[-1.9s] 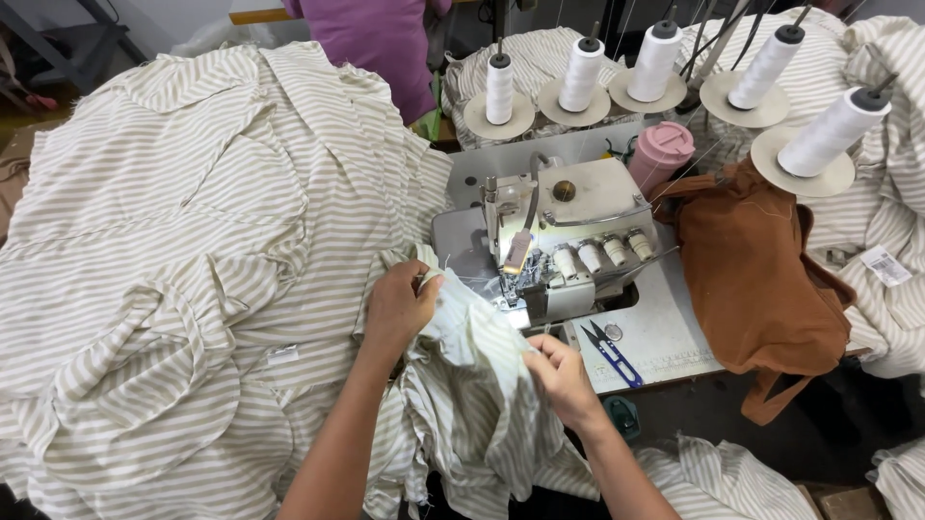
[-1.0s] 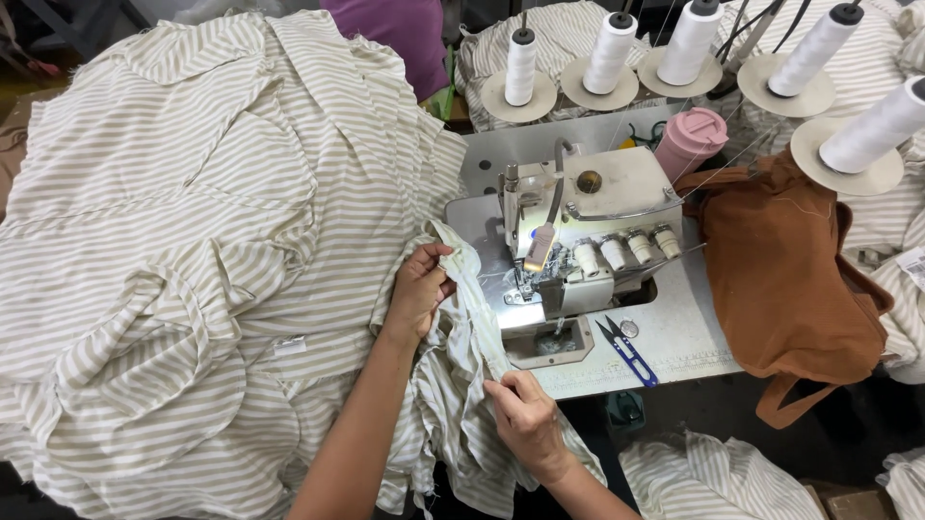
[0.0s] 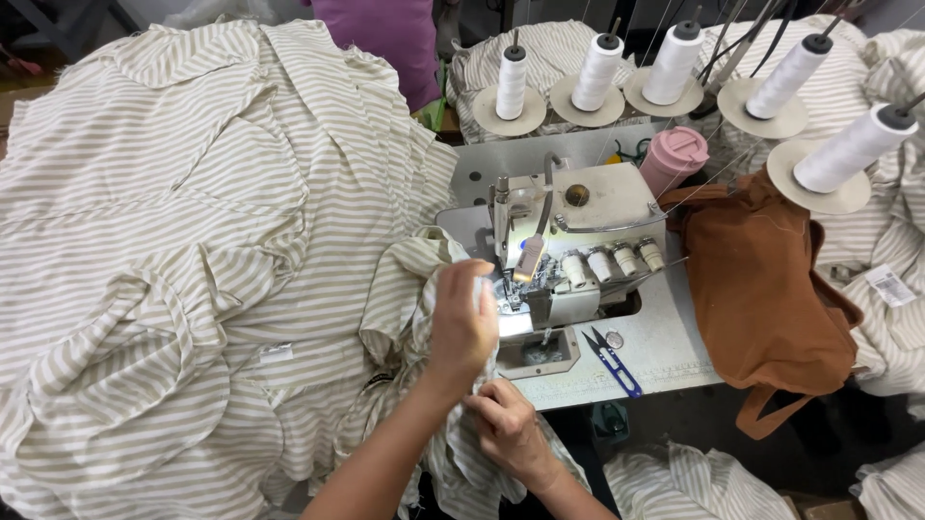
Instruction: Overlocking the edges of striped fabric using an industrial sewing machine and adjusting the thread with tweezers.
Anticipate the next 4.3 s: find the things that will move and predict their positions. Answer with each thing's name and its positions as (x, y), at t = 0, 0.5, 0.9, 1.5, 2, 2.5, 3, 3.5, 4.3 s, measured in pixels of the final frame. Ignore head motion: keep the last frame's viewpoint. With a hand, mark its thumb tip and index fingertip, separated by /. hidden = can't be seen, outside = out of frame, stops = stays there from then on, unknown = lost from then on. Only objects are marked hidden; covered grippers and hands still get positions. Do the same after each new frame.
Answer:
striped fabric garment: (441, 368) (468, 369) stops
left hand: (487, 288)/(489, 268) (470, 270)/(470, 265) (481, 235)/(481, 230) (484, 224)/(486, 219) (473, 200)/(485, 192) (488, 187)/(494, 187) stops
right hand: (480, 404)/(466, 395) (663, 298)/(666, 285) (652, 232)/(650, 218) (634, 227)/(627, 226) (655, 195)/(642, 209) (673, 315)/(655, 316) (515, 342)/(510, 326) (513, 331)/(509, 314) (485, 376)/(481, 370)

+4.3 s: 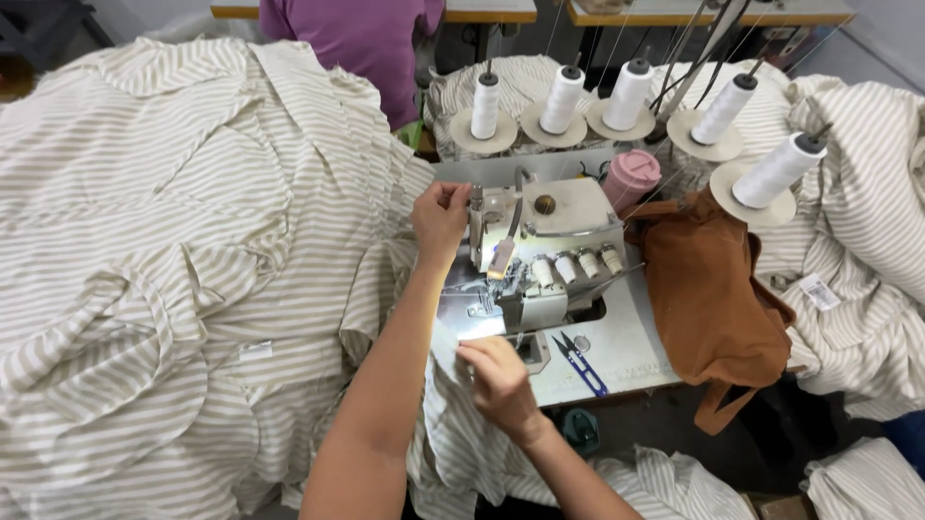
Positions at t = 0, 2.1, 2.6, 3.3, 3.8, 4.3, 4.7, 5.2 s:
blue thread snips: (581, 364) hidden hidden (583, 351) (580, 334) (586, 337) (589, 337) (591, 354)
left hand: (468, 186)/(468, 193) (487, 393)/(510, 369) (487, 397)/(512, 371) (487, 369)/(491, 354) (482, 350)/(482, 354) (481, 347)/(484, 354) (479, 352)/(493, 356) (479, 362)/(485, 369)

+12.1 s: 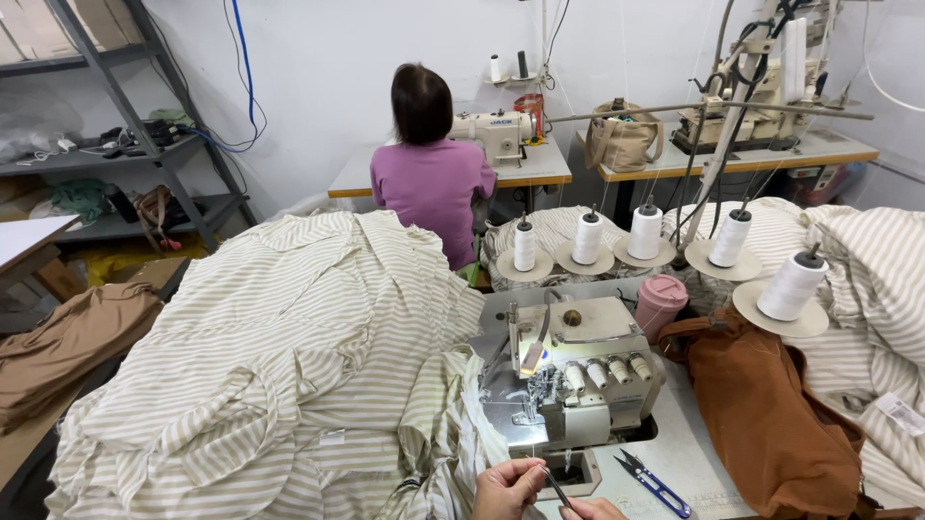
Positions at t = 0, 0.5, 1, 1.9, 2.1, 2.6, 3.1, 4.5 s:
metal tweezers: hidden (567, 483) (566, 485) (570, 501) (572, 504) (572, 505) (572, 505) (564, 501)

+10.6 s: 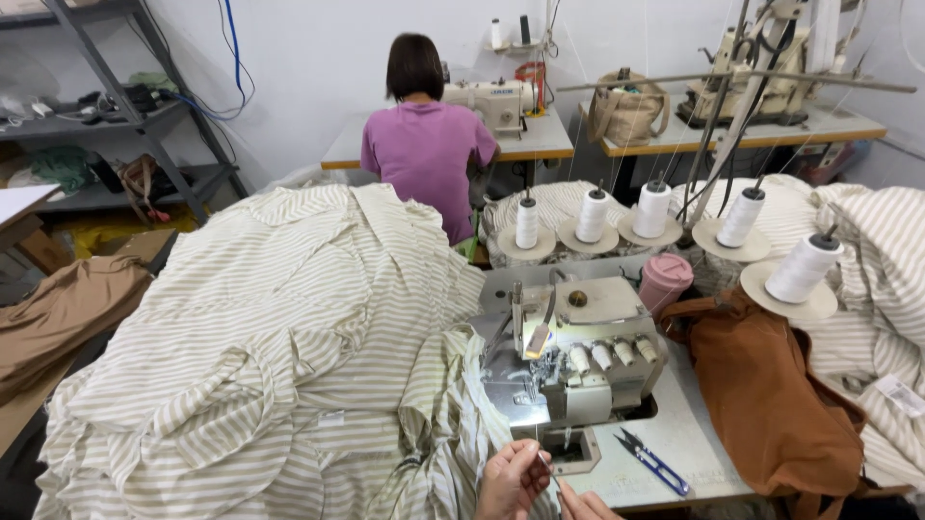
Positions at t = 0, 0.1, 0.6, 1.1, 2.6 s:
metal tweezers: (558, 481) (557, 478) (557, 480) (556, 475) (530, 407)
white thread strand: (536, 432) (534, 429) (535, 435) (537, 432) (521, 388)
left hand: (534, 442)/(537, 447) (533, 442)/(536, 445) (534, 450)/(539, 451) (535, 446)/(541, 451) (518, 386)/(522, 374)
right hand: (562, 505)/(558, 478) (562, 492)/(559, 479) (567, 501)/(563, 480) (565, 491)/(563, 470) (534, 429)/(534, 415)

